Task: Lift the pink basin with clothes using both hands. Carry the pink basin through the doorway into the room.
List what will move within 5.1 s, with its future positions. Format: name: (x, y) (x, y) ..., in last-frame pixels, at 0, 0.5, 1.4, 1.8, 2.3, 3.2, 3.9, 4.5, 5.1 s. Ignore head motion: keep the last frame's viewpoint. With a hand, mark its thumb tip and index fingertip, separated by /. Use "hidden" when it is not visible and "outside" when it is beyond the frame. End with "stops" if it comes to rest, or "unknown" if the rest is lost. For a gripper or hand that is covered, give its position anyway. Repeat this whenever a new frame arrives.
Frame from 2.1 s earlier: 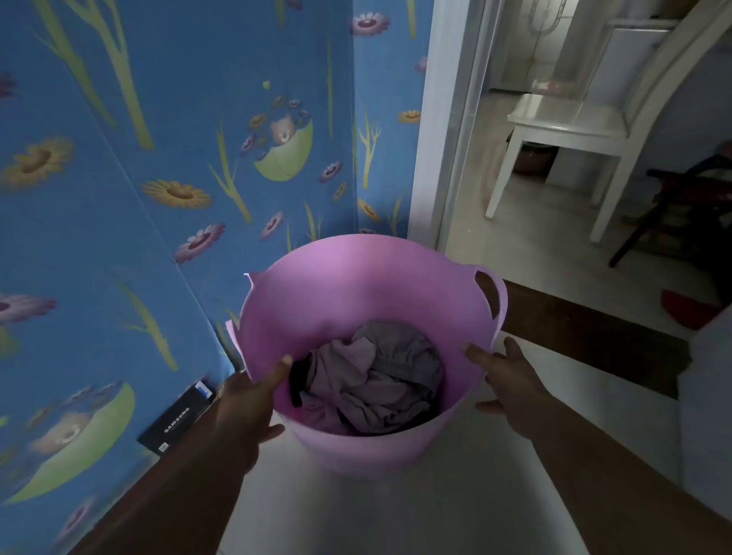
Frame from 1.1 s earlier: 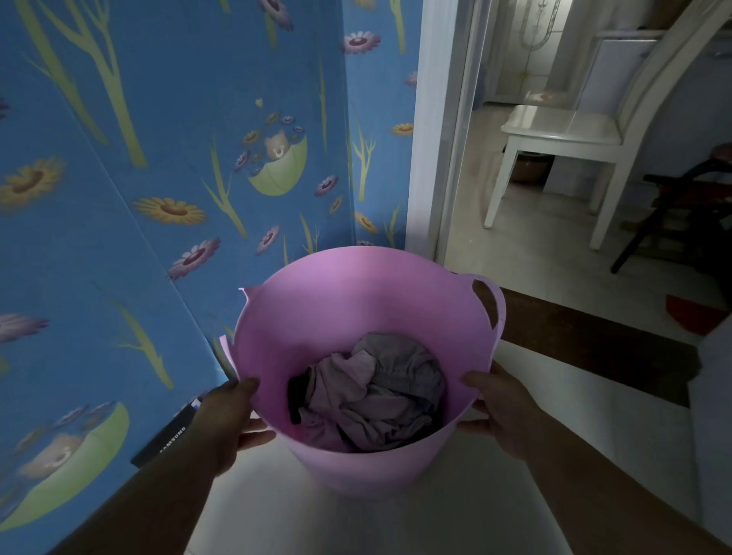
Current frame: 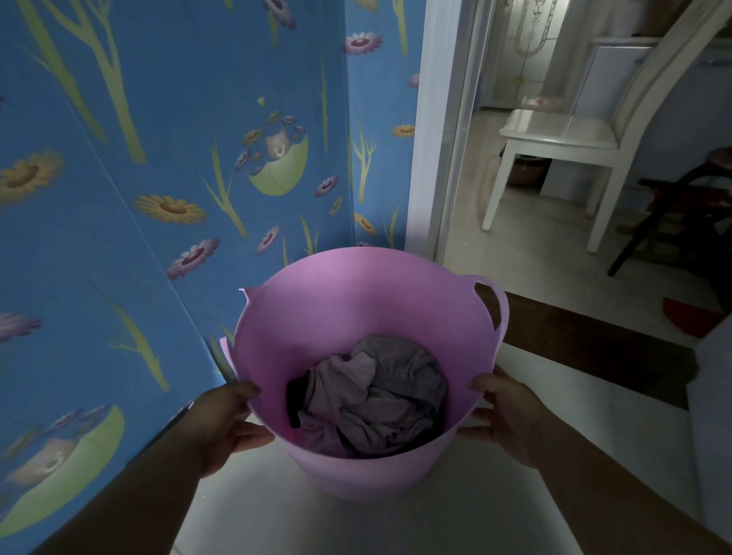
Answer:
pink plastic basin with clothes: (366, 366) (365, 367) (371, 361) (380, 334) (393, 278) outside hidden hidden hidden
left hand: (257, 392)/(263, 391) (254, 389)/(261, 390) (255, 379)/(264, 374) (261, 349)/(265, 344) (252, 300)/(262, 299) outside unknown
right hand: (467, 392)/(458, 360) (469, 397)/(458, 363) (482, 382)/(466, 349) (499, 356)/(480, 326) (536, 306)/(507, 277) outside unknown

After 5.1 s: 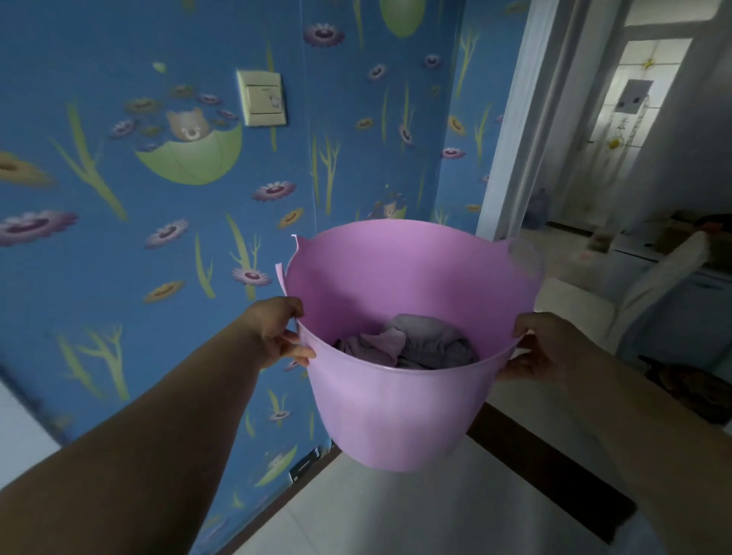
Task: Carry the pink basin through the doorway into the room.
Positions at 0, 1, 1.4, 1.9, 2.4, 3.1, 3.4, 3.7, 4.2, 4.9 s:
pink plastic basin with clothes: (406, 336) (245, 427) outside outside hidden hidden hidden hidden hidden hidden
left hand: (302, 321)/(302, 320) (54, 456)/(74, 440) outside unknown
right hand: (511, 337)/(499, 329) (381, 404)/(370, 392) (241, 500)/(236, 492) outside outside unknown

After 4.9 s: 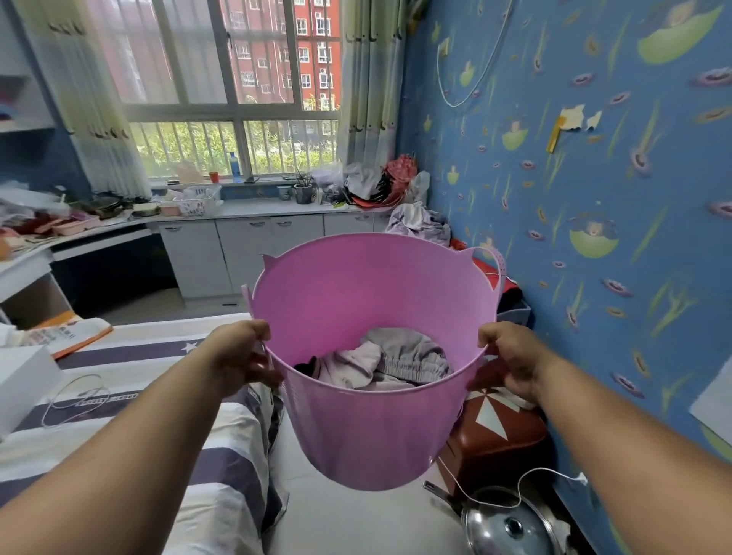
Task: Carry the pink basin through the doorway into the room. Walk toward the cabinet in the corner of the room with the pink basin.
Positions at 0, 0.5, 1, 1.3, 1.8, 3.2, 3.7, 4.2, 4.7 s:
pink plastic basin with clothes: (374, 352) (400, 297) (393, 281) (367, 268) (324, 241) (315, 203) (287, 194) (266, 189) (261, 183)
left hand: (268, 343)/(268, 343) (314, 300)/(310, 306) (314, 278)/(309, 285) (294, 266)/(293, 273) (255, 237)/(255, 242) (268, 201)/(269, 204) (244, 194)/(245, 197) (224, 188)/(225, 192) (225, 184)/(226, 186)
right hand: (479, 350)/(469, 340) (482, 290)/(475, 284) (463, 271)/(459, 267) (434, 258)/(429, 255) (382, 235)/(378, 232) (354, 195)/(351, 194) (324, 186)/(322, 185) (301, 182)/(298, 185) (293, 176)/(288, 176)

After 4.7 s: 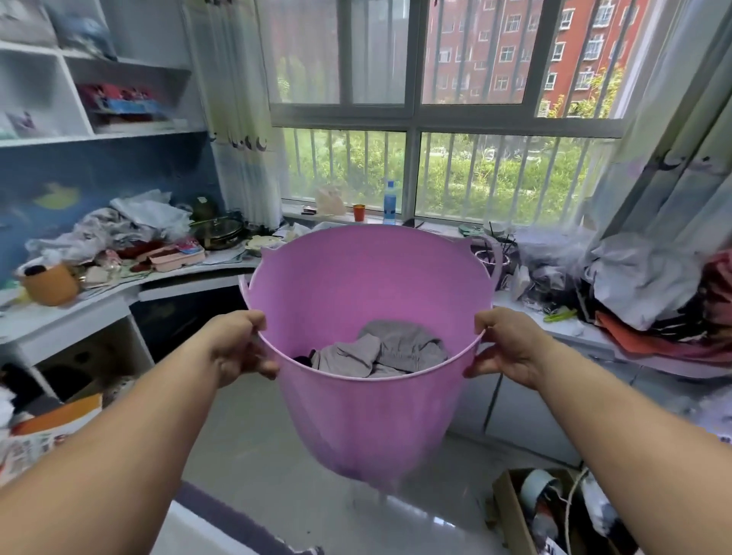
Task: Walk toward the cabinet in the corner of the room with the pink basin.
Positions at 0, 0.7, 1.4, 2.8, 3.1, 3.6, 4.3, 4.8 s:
pink plastic basin with clothes: (371, 343) (341, 296) (284, 271) (269, 261) (248, 267) (214, 274) (204, 289) (205, 294)
left hand: (266, 333)/(273, 333) (248, 301)/(250, 305) (198, 280)/(199, 286) (210, 285)/(205, 289) (189, 292)/(184, 295) (159, 304)/(158, 307) (158, 328)/(159, 328) (171, 334)/(167, 333)
right hand: (476, 341)/(462, 328) (419, 281)/(406, 280) (355, 252)/(348, 253) (315, 240)/(304, 237) (295, 245)/(283, 243) (268, 258)/(256, 253) (256, 276)/(242, 270) (255, 282)/(239, 277)

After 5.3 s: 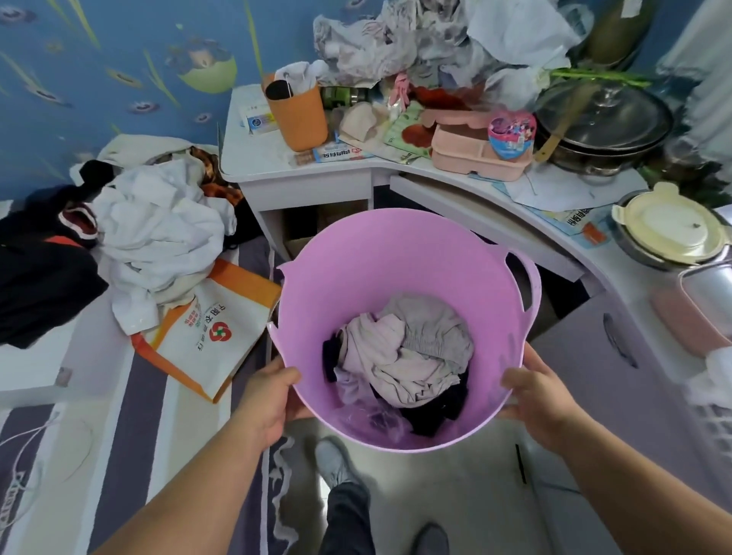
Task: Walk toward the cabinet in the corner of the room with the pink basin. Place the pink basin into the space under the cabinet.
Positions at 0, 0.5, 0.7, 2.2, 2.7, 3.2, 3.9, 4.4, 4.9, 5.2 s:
pink plastic basin with clothes: (401, 330) (387, 314) (394, 317) (442, 290) (436, 276) (437, 274) (438, 272) (437, 265) (434, 260) (434, 257)
left hand: (301, 383)/(309, 361) (301, 353)/(312, 331) (311, 353)/(322, 334) (391, 310)/(397, 299) (389, 288)/(393, 282) (389, 284)/(393, 277) (395, 287)/(394, 276) (394, 276)/(397, 268) (395, 269)/(398, 263) (396, 263)/(399, 259)
right hand: (502, 390)/(489, 335) (464, 374)/(462, 325) (466, 370)/(463, 328) (483, 317)/(481, 299) (477, 299)/(475, 283) (477, 293)/(476, 280) (476, 294)/(476, 282) (475, 283)/(475, 271) (473, 272)/(473, 263) (473, 264)/(474, 256)

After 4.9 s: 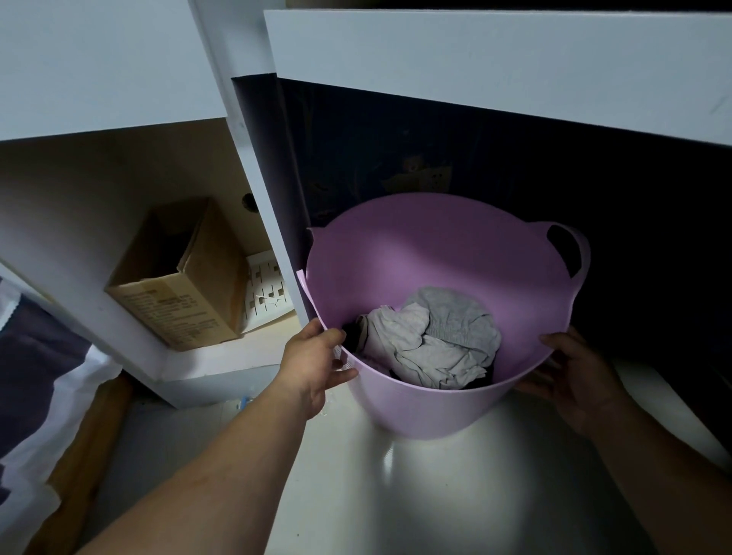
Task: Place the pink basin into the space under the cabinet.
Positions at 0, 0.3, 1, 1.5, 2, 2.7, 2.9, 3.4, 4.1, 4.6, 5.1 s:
pink plastic basin with clothes: (438, 312) (437, 306) (431, 290) stops
left hand: (342, 339)/(348, 324) (346, 326)/(351, 315) (352, 305)/(354, 299) (349, 305)/(352, 298) (348, 304)/(354, 296) (348, 305)/(352, 297) (349, 303)/(352, 296) (348, 305)/(349, 296) (349, 307)/(352, 297) (347, 306)/(351, 298) (348, 301)/(350, 295)
right hand: (538, 341)/(534, 318) (536, 322)/(531, 301) (526, 293)/(518, 284) stops

